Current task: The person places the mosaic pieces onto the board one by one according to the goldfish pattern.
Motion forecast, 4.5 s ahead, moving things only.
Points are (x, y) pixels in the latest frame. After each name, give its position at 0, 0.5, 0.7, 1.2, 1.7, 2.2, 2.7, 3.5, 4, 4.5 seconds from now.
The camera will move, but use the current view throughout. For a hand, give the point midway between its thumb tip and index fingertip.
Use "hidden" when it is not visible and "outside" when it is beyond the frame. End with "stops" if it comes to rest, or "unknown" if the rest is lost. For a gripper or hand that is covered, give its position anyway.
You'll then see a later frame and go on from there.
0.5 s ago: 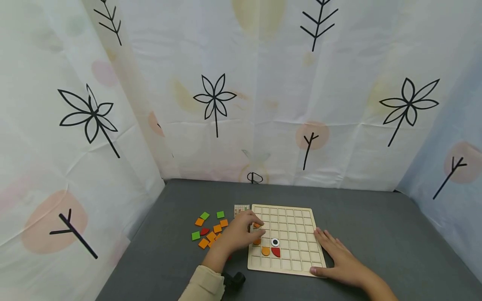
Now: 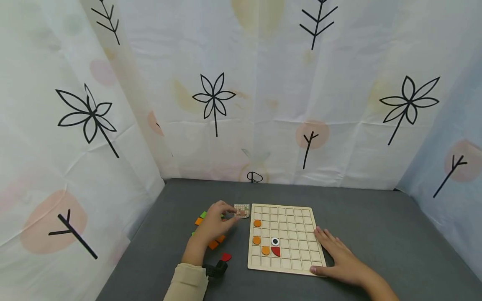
orange square tile: (224, 223) (224, 223) (224, 223) (224, 222) (224, 222) (231, 219) (257, 219) (275, 231) stops
left hand: (237, 217) (223, 220) (223, 224) (224, 225) (224, 225) (231, 222) (258, 222) (276, 234) stops

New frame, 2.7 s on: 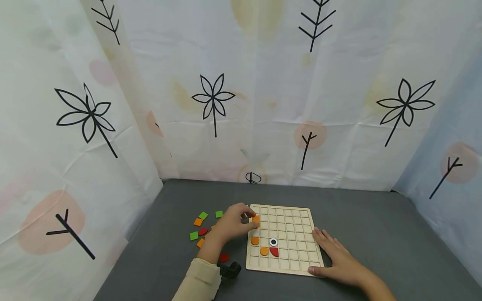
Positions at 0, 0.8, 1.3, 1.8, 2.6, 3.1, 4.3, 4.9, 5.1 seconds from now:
orange square tile: (255, 219) (274, 231) stops
left hand: (256, 222) (274, 234) (273, 235) (273, 235) (267, 228) (241, 217) (201, 225) (202, 233) (202, 232)

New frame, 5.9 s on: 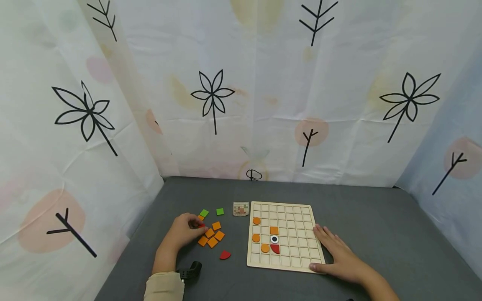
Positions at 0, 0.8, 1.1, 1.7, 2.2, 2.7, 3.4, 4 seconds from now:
red quarter-circle tile: (204, 227) (203, 225) (202, 223) (202, 224) (206, 220) (257, 219) (272, 220) (273, 223)
left hand: (203, 229) (203, 227) (203, 226) (203, 227) (207, 223) (259, 221) (277, 226) (272, 226)

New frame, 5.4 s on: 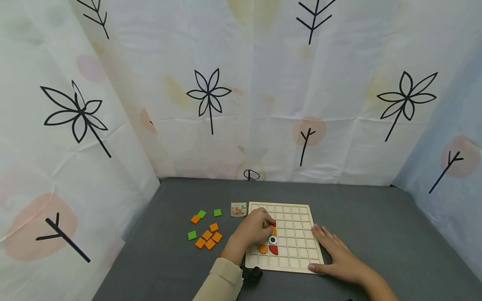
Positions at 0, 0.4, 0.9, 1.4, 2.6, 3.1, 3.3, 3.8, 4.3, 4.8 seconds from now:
orange square tile: (196, 219) (196, 219) (196, 219) (196, 219) (195, 218) (195, 217) (196, 217) (213, 212) (252, 212) (283, 228)
left hand: (273, 226) (265, 221) (224, 212) (188, 215) (194, 223) (194, 222) (194, 221) (212, 216) (252, 215) (283, 230)

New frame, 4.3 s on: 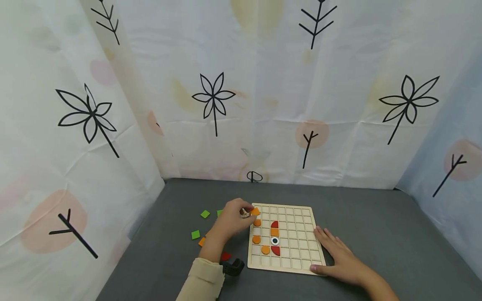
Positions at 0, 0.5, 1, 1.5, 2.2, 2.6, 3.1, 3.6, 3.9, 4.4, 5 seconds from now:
orange square tile: (255, 212) (285, 229) stops
left hand: (255, 215) (285, 231) (283, 235) (283, 235) (281, 231) (261, 220) (217, 224) (216, 229) stops

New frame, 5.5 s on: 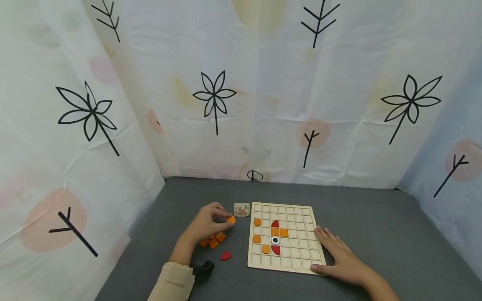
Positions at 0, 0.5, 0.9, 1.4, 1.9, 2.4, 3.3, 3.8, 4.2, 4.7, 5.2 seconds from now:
orange square tile: (231, 220) (278, 225) (292, 230) stops
left hand: (232, 223) (280, 228) (294, 233) (295, 234) (296, 235) (294, 233) (248, 229) (221, 233) (220, 240) stops

